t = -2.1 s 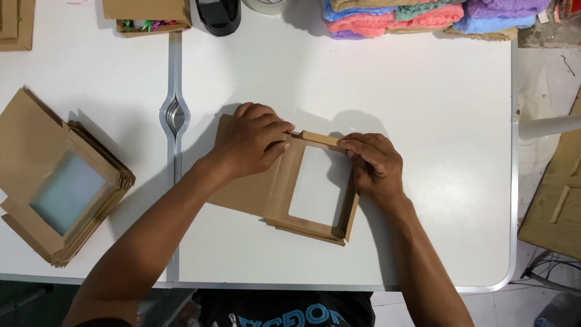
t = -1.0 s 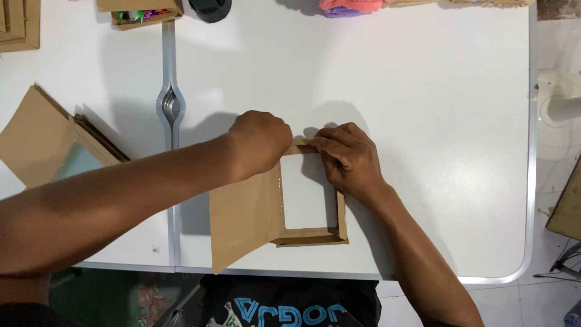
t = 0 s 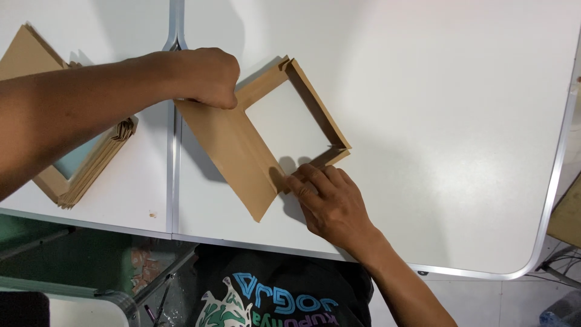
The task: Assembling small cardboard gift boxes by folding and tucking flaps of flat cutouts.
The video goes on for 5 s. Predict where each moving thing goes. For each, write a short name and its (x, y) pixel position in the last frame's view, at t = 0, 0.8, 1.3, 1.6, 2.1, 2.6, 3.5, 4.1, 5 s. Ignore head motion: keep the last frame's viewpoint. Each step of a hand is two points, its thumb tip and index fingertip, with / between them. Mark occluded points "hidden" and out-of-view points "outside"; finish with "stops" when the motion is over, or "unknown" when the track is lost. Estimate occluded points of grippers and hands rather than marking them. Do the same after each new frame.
brown cardboard window box: (268, 136) (274, 132) (273, 134) (275, 135) (271, 146) (277, 140) (268, 148) (270, 150) (268, 160)
left hand: (217, 97)/(208, 89) (223, 98)/(212, 102) (222, 98)/(216, 101) (220, 101)/(210, 109) (222, 153)/(204, 160) (231, 121)/(223, 111) (259, 105)/(260, 110) (257, 105)/(250, 117) (220, 147)/(221, 127)
right hand: (300, 186)/(286, 176) (315, 178)/(304, 170) (295, 190)/(286, 182) (286, 192)/(282, 188) (320, 212)/(333, 154) (323, 177)/(327, 164) (330, 175)/(335, 140) (328, 179)/(333, 175) (321, 178)/(331, 184)

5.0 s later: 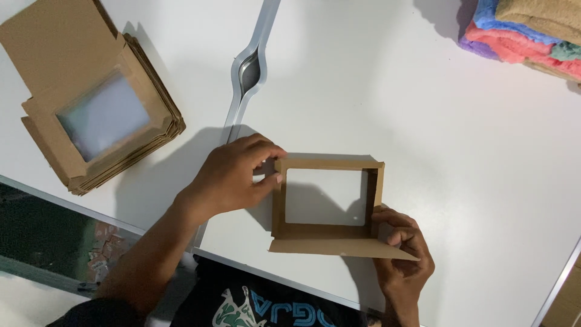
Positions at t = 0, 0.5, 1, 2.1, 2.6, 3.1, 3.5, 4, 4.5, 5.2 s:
brown cardboard window box: (327, 207) (327, 208) (327, 208) (333, 206) (326, 211) (340, 213) (332, 219) (345, 153) (350, 168) (361, 213)
left hand: (279, 179)/(283, 157) (281, 163)/(276, 168) (285, 162)/(283, 164) (332, 166)/(342, 168) (346, 172)/(366, 163) (333, 184)/(327, 175) (328, 189)/(341, 160) (310, 126)/(316, 101) (307, 171)/(296, 134) (327, 206)/(335, 176)
right hand: (377, 240)/(388, 250) (377, 239)/(388, 252) (377, 237)/(390, 250) (379, 236)/(393, 241) (383, 230)/(385, 221) (338, 257)/(374, 220) (347, 262)/(398, 220) (355, 230)/(390, 199) (367, 223)/(383, 204) (424, 195)/(424, 184)

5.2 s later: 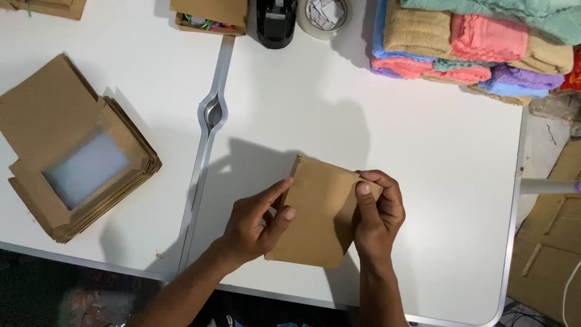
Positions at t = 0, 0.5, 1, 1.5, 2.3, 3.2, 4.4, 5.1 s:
brown cardboard window box: (318, 212) (314, 221) (313, 211) (290, 161) (300, 168) (266, 201) (288, 178) (281, 178)
left hand: (287, 211)/(289, 183) (287, 189)/(290, 162) (287, 172)/(290, 152) (260, 123)/(247, 113) (254, 153)/(260, 130) (279, 162)/(286, 156) (277, 154)/(279, 146) (274, 152)/(275, 143)
right hand: (365, 185)/(364, 177) (356, 185)/(352, 179) (346, 171)/(346, 163) (297, 211)/(292, 197) (337, 203)/(343, 186) (302, 168)/(297, 153) (302, 52)/(310, 44) (274, 4)/(284, 17)

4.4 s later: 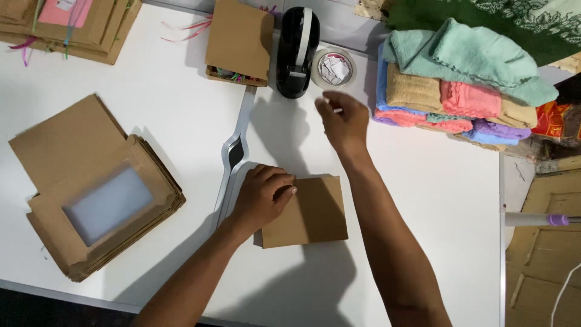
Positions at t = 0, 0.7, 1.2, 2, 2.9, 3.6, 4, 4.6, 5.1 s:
piece of clear tape: hidden hidden (296, 76) (313, 171) (307, 176) (302, 180) stops
left hand: (293, 188)/(294, 181) (290, 187)/(291, 178) (292, 186)/(290, 179) (278, 178)/(287, 170) (301, 182)/(304, 184) (291, 186)/(292, 179) stops
right hand: (318, 101)/(324, 94) (296, 62)/(305, 73) (292, 81)/(293, 86) (355, 157)/(311, 166) (336, 161)/(303, 162) (313, 178)/(310, 181) (311, 179)/(309, 175) (309, 180)/(308, 174) (318, 185)/(318, 160)

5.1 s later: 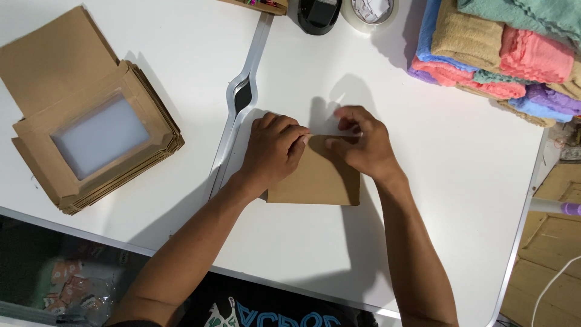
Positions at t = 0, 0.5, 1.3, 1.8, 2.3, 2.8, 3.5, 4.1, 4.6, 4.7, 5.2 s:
left hand: (304, 139)/(306, 134) (304, 137)/(304, 135) (303, 135)/(304, 133) (302, 132)/(304, 129) (270, 130)/(269, 122) (273, 132)/(271, 130) (273, 134)/(270, 133) (269, 132)/(268, 132) (316, 126)/(313, 121) (314, 126)/(312, 126) (327, 132)/(325, 129)
right hand: (333, 144)/(337, 116) (324, 139)/(318, 133) (341, 139)/(333, 134) outside (315, 76)/(316, 73) (287, 133)/(283, 129) (286, 137)/(280, 132) (321, 97)/(320, 95) outside outside (359, 128)/(353, 117)

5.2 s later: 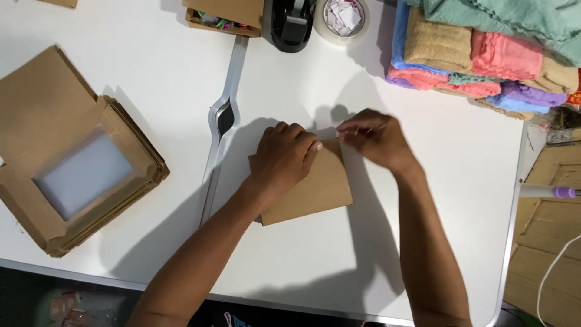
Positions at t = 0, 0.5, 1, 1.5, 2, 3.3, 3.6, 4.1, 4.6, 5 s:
left hand: (314, 146)/(311, 143) (314, 146)/(311, 147) (313, 146)/(311, 147) (304, 153)/(297, 141) (284, 149)/(286, 137) (290, 159)/(287, 145) (289, 159)/(288, 143) stops
right hand: (344, 140)/(338, 129) (337, 145)/(331, 137) (335, 146)/(329, 136) (302, 237)/(323, 163) (315, 239)/(326, 198) (297, 21)/(318, 47) (296, 22)/(295, 28) (293, 14)/(301, 33) (288, 29)/(292, 40) (338, 75)/(306, 100)

